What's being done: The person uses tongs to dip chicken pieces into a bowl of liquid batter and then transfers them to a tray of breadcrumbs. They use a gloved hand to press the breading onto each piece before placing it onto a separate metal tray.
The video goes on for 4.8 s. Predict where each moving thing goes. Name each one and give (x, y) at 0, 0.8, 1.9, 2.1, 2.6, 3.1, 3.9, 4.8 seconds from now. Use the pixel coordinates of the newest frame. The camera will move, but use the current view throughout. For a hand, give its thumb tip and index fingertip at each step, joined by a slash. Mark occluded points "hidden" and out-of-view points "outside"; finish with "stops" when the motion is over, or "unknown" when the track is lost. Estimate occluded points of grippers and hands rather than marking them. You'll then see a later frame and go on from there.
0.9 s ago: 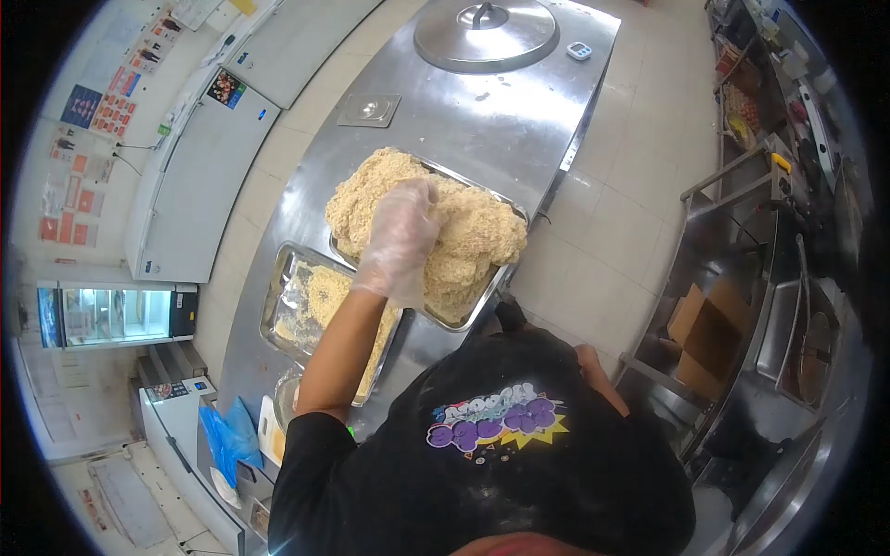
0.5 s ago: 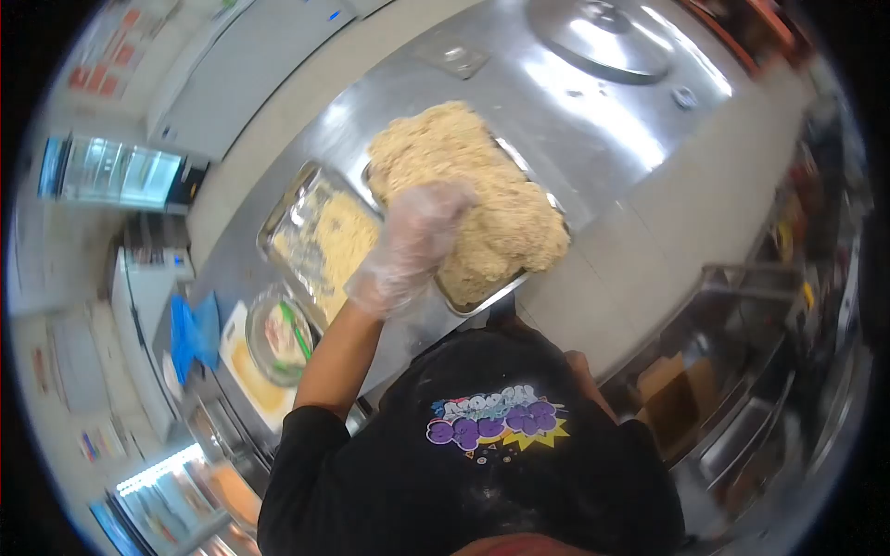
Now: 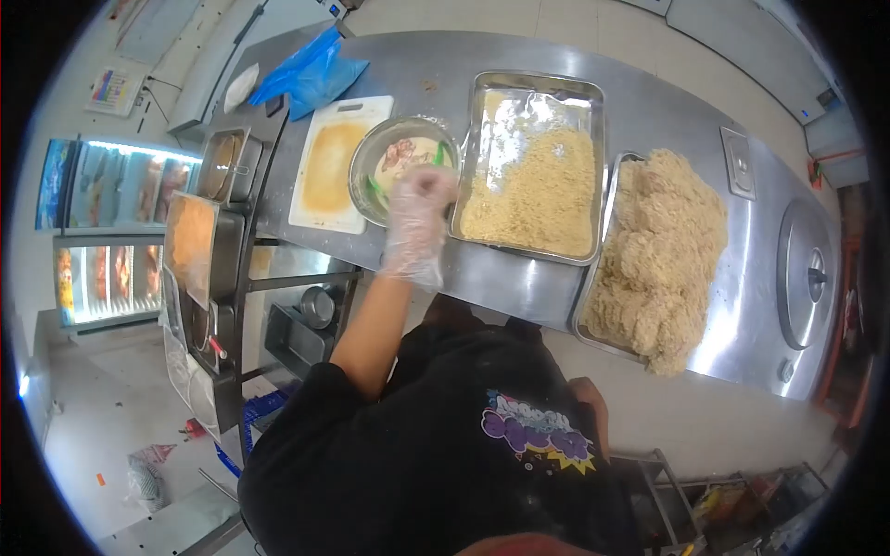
left hand: (455, 181)/(453, 178) (336, 187)/(327, 166) stops
right hand: (567, 392)/(562, 387) (398, 209)/(426, 180) (383, 207)/(393, 200) (378, 205)/(391, 198) (377, 204)/(388, 204) (378, 202)/(388, 206) (376, 210)/(383, 203) (379, 216)/(388, 208)

